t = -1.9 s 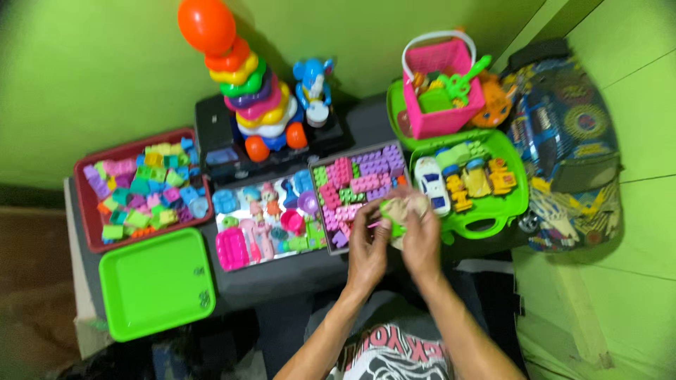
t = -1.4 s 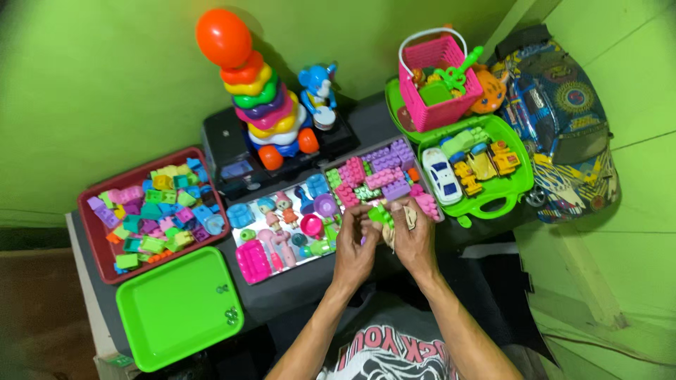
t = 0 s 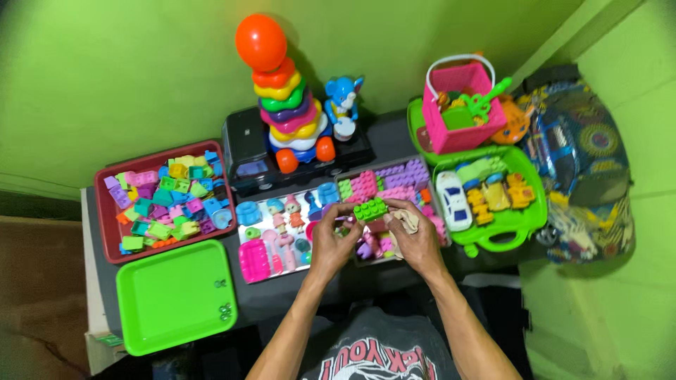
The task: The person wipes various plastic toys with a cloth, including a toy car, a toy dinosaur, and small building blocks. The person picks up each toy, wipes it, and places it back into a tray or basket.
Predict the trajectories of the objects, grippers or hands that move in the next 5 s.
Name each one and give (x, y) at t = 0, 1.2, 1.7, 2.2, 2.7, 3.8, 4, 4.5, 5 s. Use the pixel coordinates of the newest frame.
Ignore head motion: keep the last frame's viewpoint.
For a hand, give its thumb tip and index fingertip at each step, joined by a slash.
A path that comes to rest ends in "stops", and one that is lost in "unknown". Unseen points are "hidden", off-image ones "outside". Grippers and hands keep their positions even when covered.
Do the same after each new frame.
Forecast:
beige cloth: (404, 222) (412, 207) (284, 255) (218, 233) (194, 235) (177, 245) (174, 252) (248, 245) (322, 258)
green building block: (370, 209) (410, 165) stops
purple building block: (117, 192) (117, 192) (117, 192) (117, 192) (117, 192) (160, 236) (174, 242) (224, 267) (302, 286)
left hand: (362, 224)/(356, 208) (382, 211)/(377, 198) (272, 257)/(267, 246) (212, 272)/(205, 260) (151, 212)/(140, 199) (162, 247)/(164, 242) (176, 263)/(176, 248) (231, 287)/(228, 283) (301, 303)/(294, 296)
right hand: (387, 218)/(387, 203) (417, 188)/(405, 186) (282, 258)/(281, 240) (217, 233)/(218, 220) (191, 237)/(197, 224) (176, 251)/(183, 235) (175, 257)/(178, 234) (243, 244)/(242, 241) (316, 262)/(315, 253)

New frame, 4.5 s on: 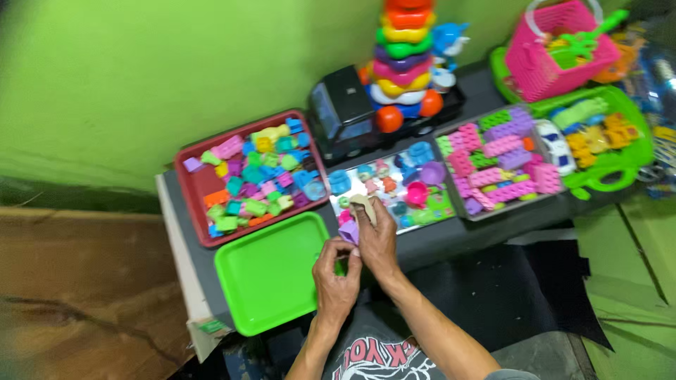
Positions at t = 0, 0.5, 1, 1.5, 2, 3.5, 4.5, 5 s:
beige cloth: (363, 207) (449, 211) (546, 185) (552, 150) (576, 118) (645, 75) outside (655, 89)
purple building block: (349, 231) (438, 241) (546, 181) (592, 160) (585, 146) (663, 92) outside (604, 89)
left hand: (356, 251)/(352, 248) (438, 258)/(427, 253) (542, 203)/(549, 191) (584, 182)/(591, 171) (576, 169)/(572, 163) (659, 105)/(656, 113) outside (609, 101)/(600, 97)
right hand: (358, 207)/(354, 204) (443, 216)/(441, 207) (540, 187)/(543, 172) (548, 153)/(537, 151) (566, 123)/(562, 111) (644, 74)/(625, 82) outside/(665, 60) (658, 94)/(640, 76)

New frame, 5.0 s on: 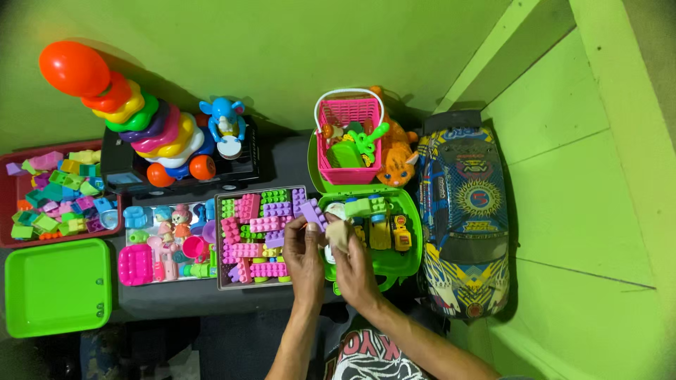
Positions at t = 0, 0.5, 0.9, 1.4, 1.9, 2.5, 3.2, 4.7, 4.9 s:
beige cloth: (337, 231) (386, 198) (383, 239) (347, 242) (316, 294) (287, 300) (288, 277) (223, 285) (242, 266)
purple building block: (312, 214) (386, 250) (364, 221) (336, 269) (318, 300) (284, 302) (288, 299) (228, 253) (255, 240)
left hand: (313, 227)/(315, 219) (385, 262)/(388, 257) (355, 232)/(363, 229) (327, 291)/(332, 286) (304, 330)/(308, 324) (259, 332)/(261, 323) (265, 338)/(261, 321) (193, 266)/(190, 246) (195, 267)/(187, 241)
right hand: (333, 238)/(331, 214) (385, 200)/(378, 185) (379, 247)/(382, 219) (340, 250)/(336, 233) (314, 300)/(313, 275) (281, 300)/(281, 289) (283, 277)/(280, 273) (204, 277)/(213, 260) (225, 261)/(240, 249)

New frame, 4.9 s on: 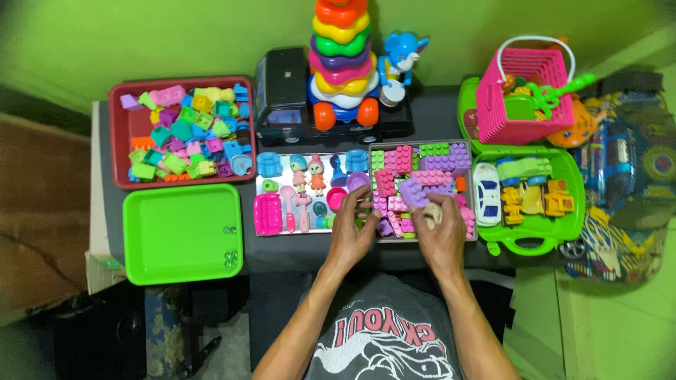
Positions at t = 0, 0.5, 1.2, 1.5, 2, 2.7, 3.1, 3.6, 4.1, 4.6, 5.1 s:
beige cloth: (432, 215) (423, 208) (421, 130) (395, 109) (396, 112) (417, 65) (447, 56) (493, 82) (477, 87) (477, 90) (491, 86)
blue elephant drummer toy: (398, 65) (398, 65) (398, 65) (398, 65) (398, 65) (394, 69) (406, 71) (451, 95) (442, 99) stops
left hand: (380, 212)/(367, 184) (343, 206)/(331, 180) (345, 95)/(299, 49) (362, 78)/(305, 35) (368, 81)/(312, 35) (395, 129)/(373, 97) (392, 123)/(373, 99) (425, 142)/(412, 120) (418, 151)/(403, 129) stops
right hand: (411, 209)/(427, 197) (404, 203)/(427, 192) (406, 120)/(416, 102) (380, 104)/(390, 88) (383, 111)/(389, 96) (400, 74)/(413, 38) (433, 51)/(434, 46) (479, 79)/(480, 74) (471, 83)/(472, 78) (472, 91)/(476, 75) (485, 85)/(490, 74)

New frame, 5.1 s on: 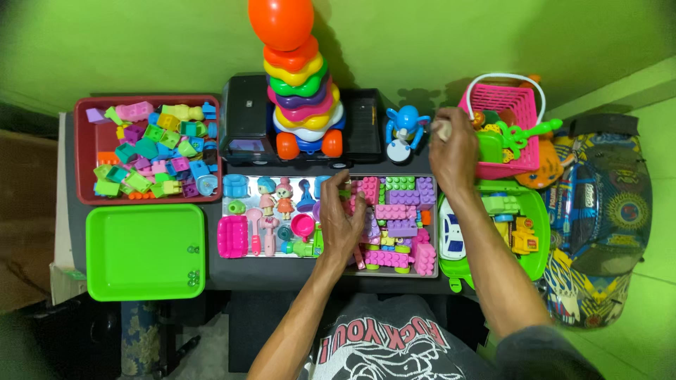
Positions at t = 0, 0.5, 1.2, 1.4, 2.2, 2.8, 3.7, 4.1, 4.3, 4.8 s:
beige cloth: (441, 129) (312, 181) (175, 214) (186, 213) (187, 208) (188, 213) (211, 217) (260, 232) (289, 230) (306, 234)
pink building block: (134, 111) (134, 111) (134, 111) (134, 111) (131, 129) (145, 118) (208, 236) (243, 243) (280, 239) (308, 245)
left hand: (362, 193)/(347, 172) (312, 186)/(306, 169) (160, 173)/(154, 154) (122, 159)/(119, 144) (129, 158)/(121, 146) (129, 127)/(120, 112) (185, 252)/(195, 229) (223, 256)/(220, 229) (269, 257)/(270, 235) (298, 271)/(298, 264)
right hand: (436, 127)/(441, 117) (316, 183)/(310, 164) (171, 210)/(176, 196) (181, 209)/(188, 196) (184, 206)/(191, 191) (186, 212)/(191, 199) (200, 210)/(202, 205) (257, 234)/(256, 222) (280, 231)/(288, 221) (310, 236)/(299, 228)

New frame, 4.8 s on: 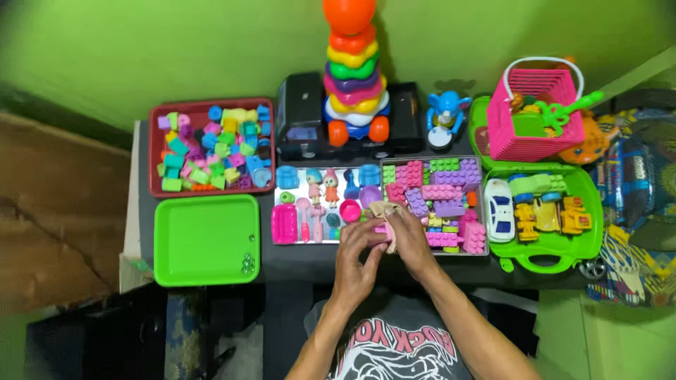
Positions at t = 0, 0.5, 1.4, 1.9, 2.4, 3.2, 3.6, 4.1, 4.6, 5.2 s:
beige cloth: (384, 218) (362, 204) (308, 214) (310, 212) (300, 211) (323, 185) (376, 181) (466, 205) (506, 206) (383, 210)
pink building block: (383, 231) (357, 236) (296, 227) (286, 235) (270, 233) (307, 208) (361, 194) (453, 204) (485, 218) (362, 194)
left hand: (382, 250)/(384, 242) (349, 248)/(352, 232) (288, 238)/(289, 228) (286, 251)/(291, 233) (260, 250)/(265, 234) (306, 227)/(304, 214) (359, 208)/(353, 203) (439, 207)/(449, 199) (487, 227)/(487, 185) (370, 209)/(359, 172)
right hand: (389, 219)/(376, 214) (354, 207)/(350, 201) (302, 209)/(299, 207) (310, 206)/(310, 202) (297, 202)/(295, 197) (318, 183)/(320, 180) (379, 172)/(363, 172) (467, 188)/(449, 180) (512, 198)/(509, 190) (378, 225)/(373, 202)

